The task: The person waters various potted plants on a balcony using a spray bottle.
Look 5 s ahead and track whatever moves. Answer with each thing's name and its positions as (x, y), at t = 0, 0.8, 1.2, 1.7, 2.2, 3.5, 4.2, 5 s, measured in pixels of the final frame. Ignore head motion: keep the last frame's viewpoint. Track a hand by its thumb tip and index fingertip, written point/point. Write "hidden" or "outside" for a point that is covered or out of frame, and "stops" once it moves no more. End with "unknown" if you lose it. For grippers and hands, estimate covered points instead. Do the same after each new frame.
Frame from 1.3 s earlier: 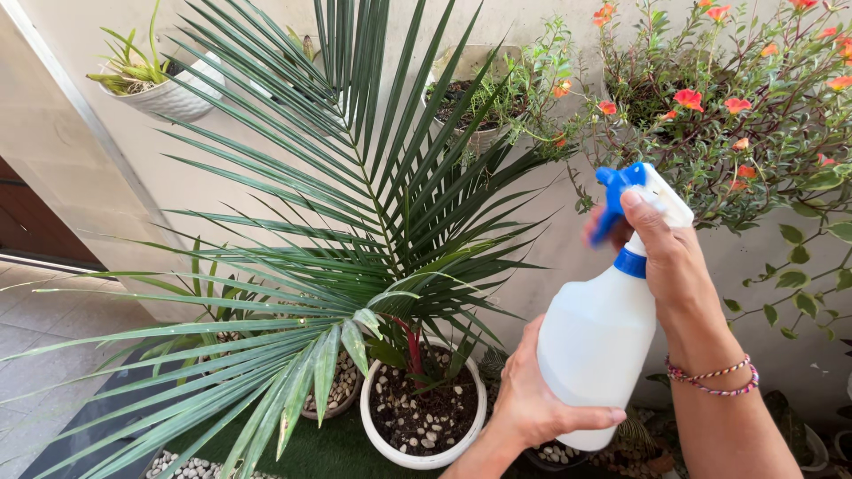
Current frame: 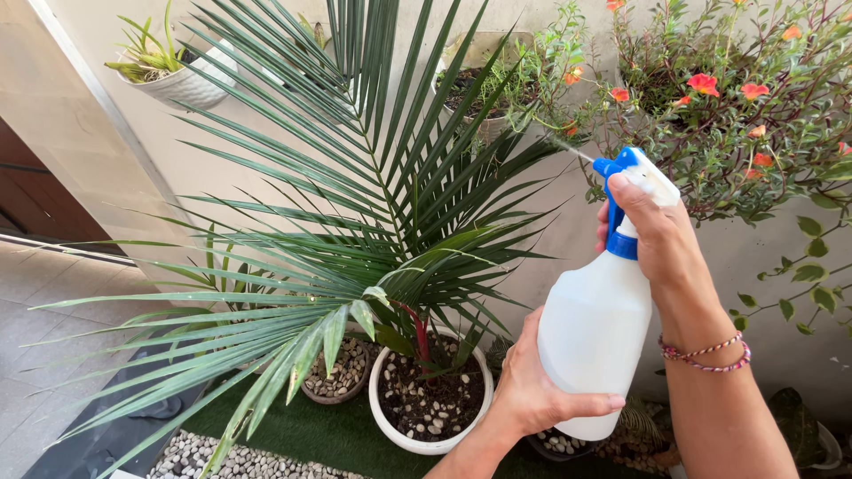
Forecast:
white spray bottle with blue trigger: (602, 303) (598, 244) (593, 188) (592, 170) (628, 184) (649, 216) (649, 218) (627, 226)
left hand: (615, 404)/(557, 304) (622, 340)/(562, 255) (632, 279)/(584, 210) (637, 259)/(570, 195) (658, 273)/(613, 212) (688, 300)/(626, 233) (677, 300)/(620, 230) (654, 307)/(596, 238)
right hand: (620, 180)/(606, 187) (591, 100)/(577, 112) (550, 32)/(543, 74) (541, 7)/(539, 53) (592, 20)/(585, 59) (620, 49)/(610, 92) (621, 54)/(616, 95) (607, 75)/(596, 113)

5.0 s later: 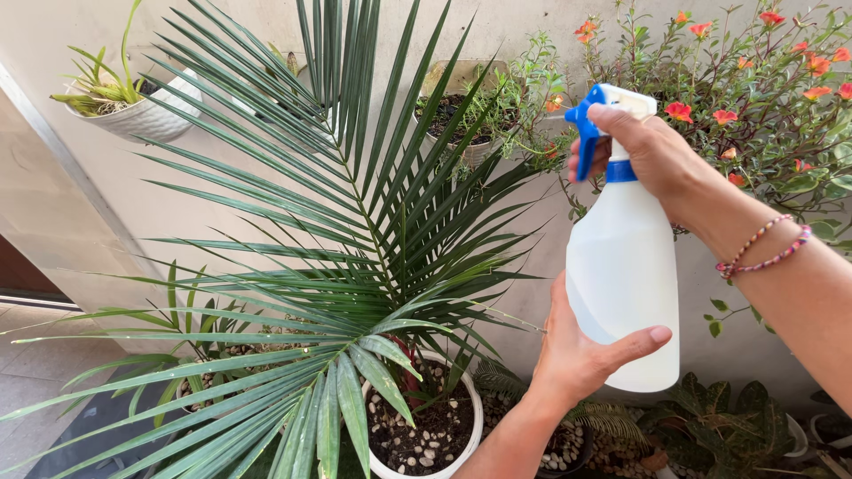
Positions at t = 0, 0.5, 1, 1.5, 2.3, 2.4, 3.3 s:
white spray bottle with blue trigger: (623, 253) (610, 259) (598, 256) (619, 261) (708, 223) (704, 220) (596, 267)
left hand: (662, 332)/(589, 263) (648, 335)/(576, 271) (636, 332)/(579, 268) (645, 343)/(578, 269) (740, 319)/(647, 238) (735, 315)/(643, 236) (631, 344)/(564, 276)
right hand: (594, 111)/(583, 144) (579, 121)/(571, 153) (566, 115)/(561, 152) (623, 118)/(606, 151) (724, 54)/(701, 90) (720, 53)/(698, 95) (578, 138)/(568, 169)

